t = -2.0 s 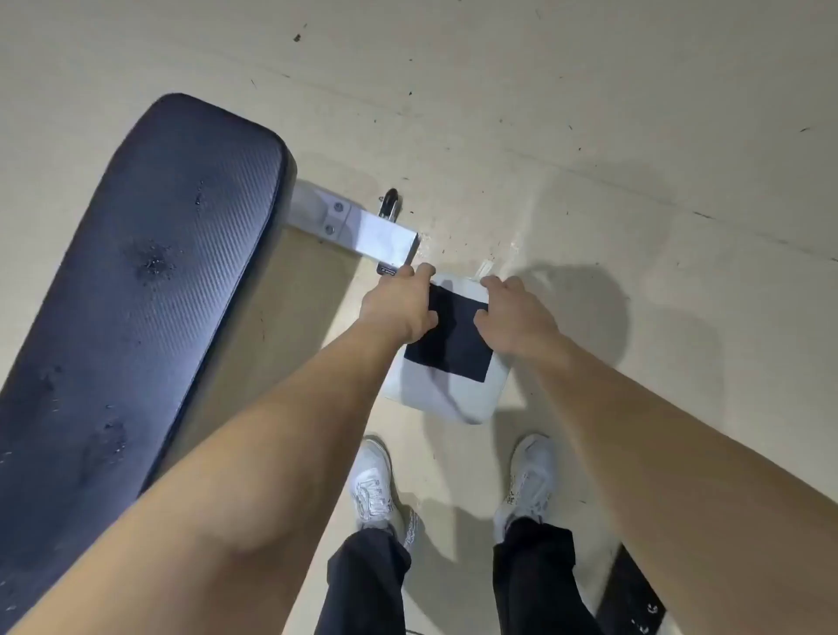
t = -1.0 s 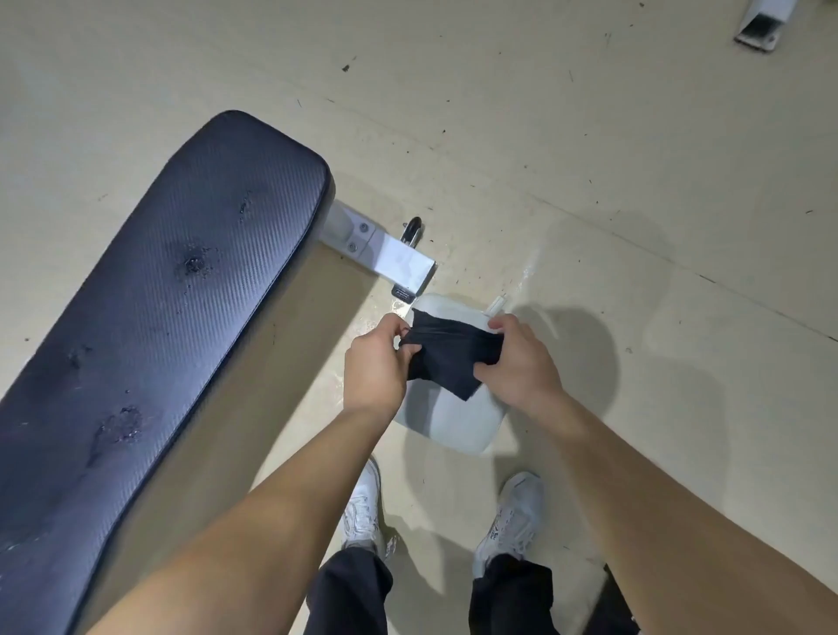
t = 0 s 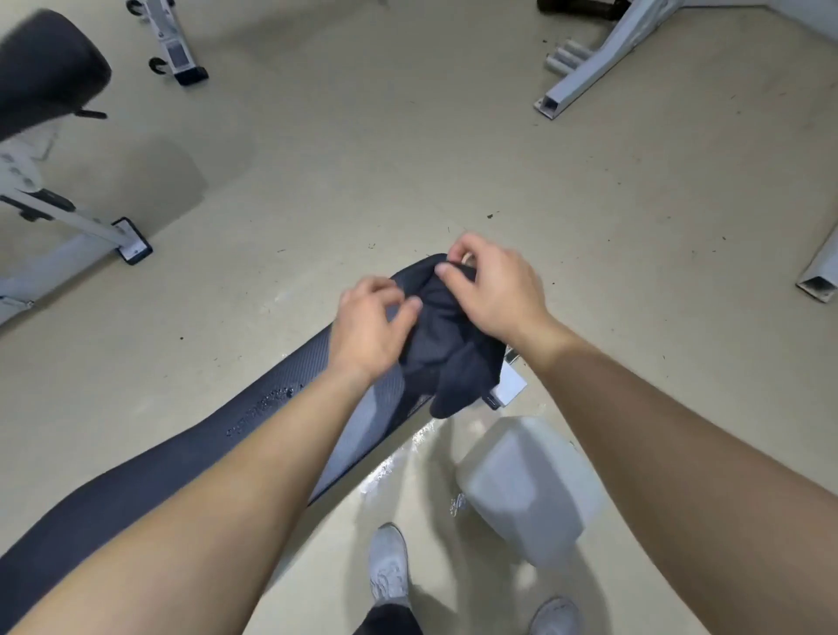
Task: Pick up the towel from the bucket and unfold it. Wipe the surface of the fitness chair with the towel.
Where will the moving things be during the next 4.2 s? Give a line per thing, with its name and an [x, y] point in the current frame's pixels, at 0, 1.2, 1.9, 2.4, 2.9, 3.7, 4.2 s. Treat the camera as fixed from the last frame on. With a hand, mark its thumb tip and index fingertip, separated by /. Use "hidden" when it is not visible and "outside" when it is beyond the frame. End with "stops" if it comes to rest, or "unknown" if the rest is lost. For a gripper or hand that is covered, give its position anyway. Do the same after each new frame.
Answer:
black towel: [445, 343] [419, 322] [427, 334] [435, 302] [451, 305] [400, 318] [381, 361]
left hand: [416, 302]/[408, 315] [413, 325]/[393, 302] [418, 342]/[406, 315] [432, 281]/[425, 258] [449, 297]/[448, 272] [388, 327]/[378, 303] [368, 387]/[373, 381]
right hand: [440, 263]/[454, 266] [426, 318]/[433, 289] [436, 334]/[448, 307] [442, 278]/[453, 255] [461, 301]/[477, 280] [404, 321]/[417, 293] [370, 381]/[365, 361]

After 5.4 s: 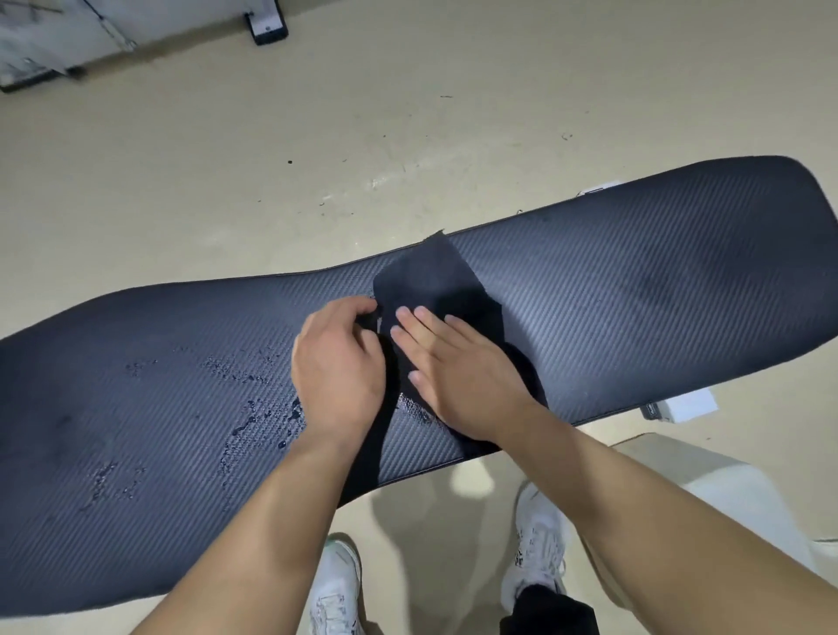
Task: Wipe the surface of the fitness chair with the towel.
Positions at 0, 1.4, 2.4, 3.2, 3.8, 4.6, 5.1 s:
black towel: [443, 301] [423, 358] [305, 398] [141, 445] [181, 445] [133, 382] [111, 469]
left hand: [355, 334]/[373, 306] [405, 404]/[389, 356] [278, 439]/[265, 392] [152, 451]/[77, 395] [170, 470]/[148, 433] [133, 407]/[99, 371] [121, 502]/[78, 467]
right hand: [417, 371]/[405, 327] [423, 394]/[413, 343] [304, 426]/[301, 373] [105, 411]/[126, 403] [198, 460]/[200, 401] [143, 392]/[140, 331] [134, 499]/[111, 445]

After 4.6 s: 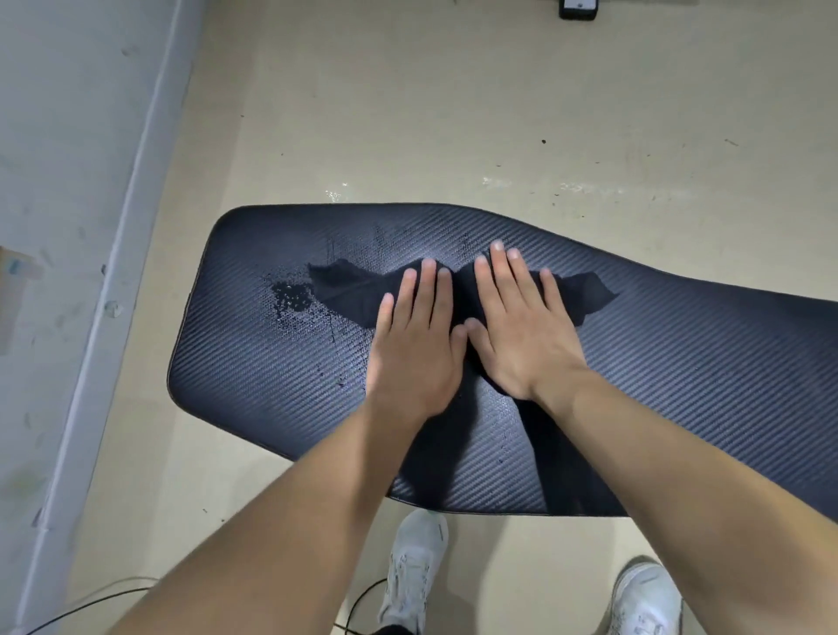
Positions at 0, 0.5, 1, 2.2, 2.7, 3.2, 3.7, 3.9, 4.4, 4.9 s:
black towel: [462, 299] [416, 368] [313, 394] [492, 252] [464, 349] [300, 226] [233, 305] [212, 354] [366, 445] [499, 478]
left hand: [455, 322]/[434, 273] [411, 402]/[383, 351] [323, 423]/[277, 384] [492, 271]/[474, 217] [460, 383]/[449, 319] [302, 247]/[289, 197] [190, 348]/[176, 314] [174, 403]/[176, 379] [357, 498]/[319, 469] [449, 522]/[470, 496]
right hand: [472, 313]/[489, 254] [434, 408]/[424, 347] [336, 444]/[309, 386] [500, 298]/[504, 246] [460, 415]/[469, 350] [292, 268]/[309, 213] [189, 366]/[184, 310] [180, 415]/[162, 366] [383, 518]/[334, 469] [525, 546]/[465, 506]

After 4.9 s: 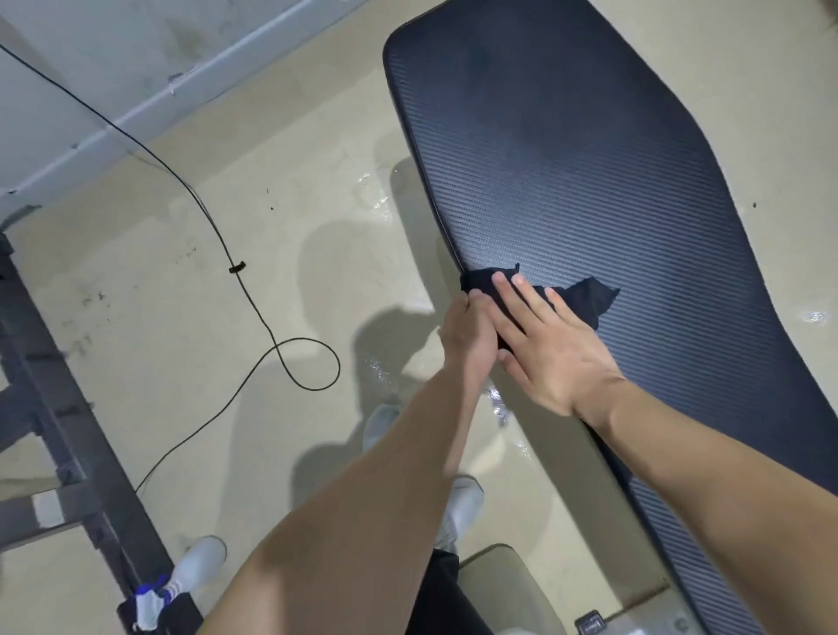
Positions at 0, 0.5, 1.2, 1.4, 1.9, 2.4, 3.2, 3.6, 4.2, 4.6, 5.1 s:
black towel: [530, 301] [470, 164] [443, 130] [470, 199] [579, 366] [659, 483] [541, 320] [631, 430] outside outside outside
left hand: [472, 293]/[491, 303] [411, 150]/[429, 157] [401, 152]/[402, 166] [423, 218]/[425, 233] [523, 365]/[542, 377] [599, 470]/[606, 462] [478, 310]/[492, 330] [561, 413]/[574, 443] outside outside outside
right hand: [504, 348]/[492, 295] [431, 200]/[432, 144] [416, 161]/[410, 108] [445, 234]/[438, 180] [566, 398]/[546, 343] [638, 509]/[636, 452] [534, 347]/[515, 290] [618, 451]/[605, 395] outside outside outside

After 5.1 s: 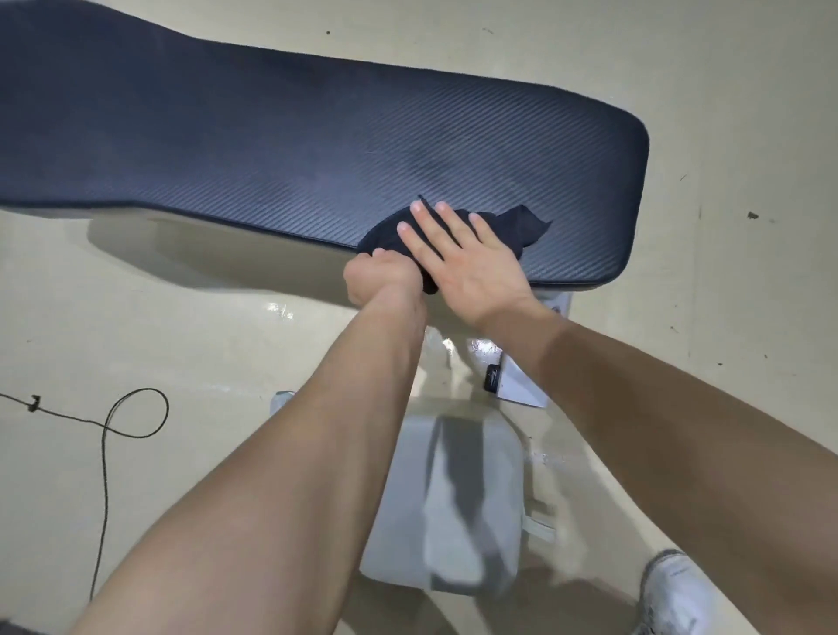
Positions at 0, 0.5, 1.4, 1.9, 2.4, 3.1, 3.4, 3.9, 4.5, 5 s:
black towel: [448, 238] [513, 273] [594, 213] [568, 228] [570, 152] [596, 159] [549, 143] [470, 102] [537, 113] [389, 106]
left hand: [378, 259]/[381, 261] [520, 290]/[524, 256] [620, 245]/[643, 216] [591, 253]/[609, 217] [569, 162]/[612, 117] [607, 171]/[582, 128] [563, 142]/[532, 99] [480, 100]/[440, 73] [547, 109]/[497, 98] [389, 92]/[342, 87]
right hand: [444, 266]/[407, 219] [564, 324]/[624, 283] [643, 259]/[625, 275] [638, 251]/[619, 243] [645, 145]/[627, 163] [621, 113]/[615, 127] [566, 88]/[570, 122] [483, 58]/[477, 103] [538, 75]/[514, 98] [384, 57]/[384, 90]

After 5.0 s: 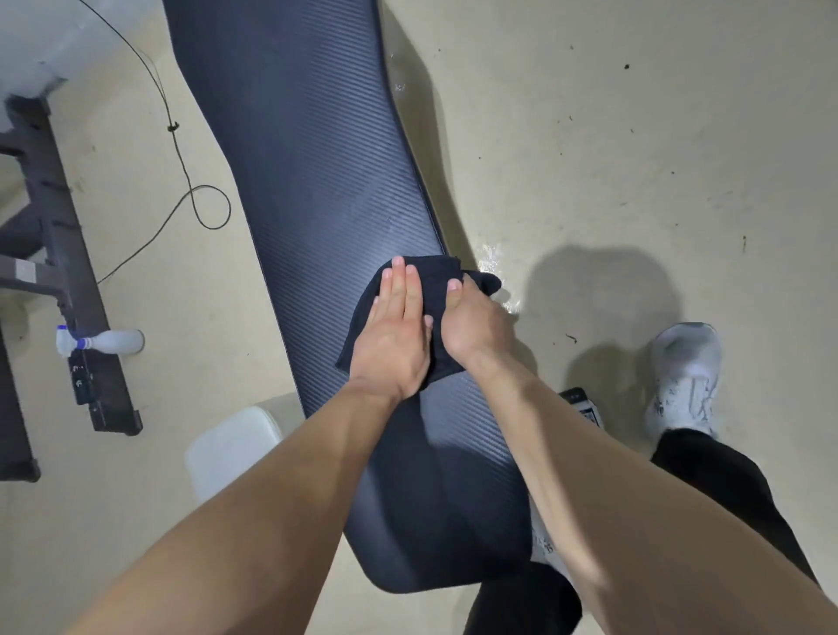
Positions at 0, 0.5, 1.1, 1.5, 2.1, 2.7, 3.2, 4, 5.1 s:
black towel: [416, 317] [375, 163] [392, 176] [356, 88] outside outside outside outside outside
left hand: [421, 314]/[401, 268] [373, 159]/[350, 122] [387, 172]/[360, 138] [355, 83]/[332, 48] outside outside outside outside outside
right hand: [460, 279]/[456, 280] [403, 124]/[408, 132] [407, 154]/[420, 155] [373, 67]/[399, 69] outside outside outside outside outside

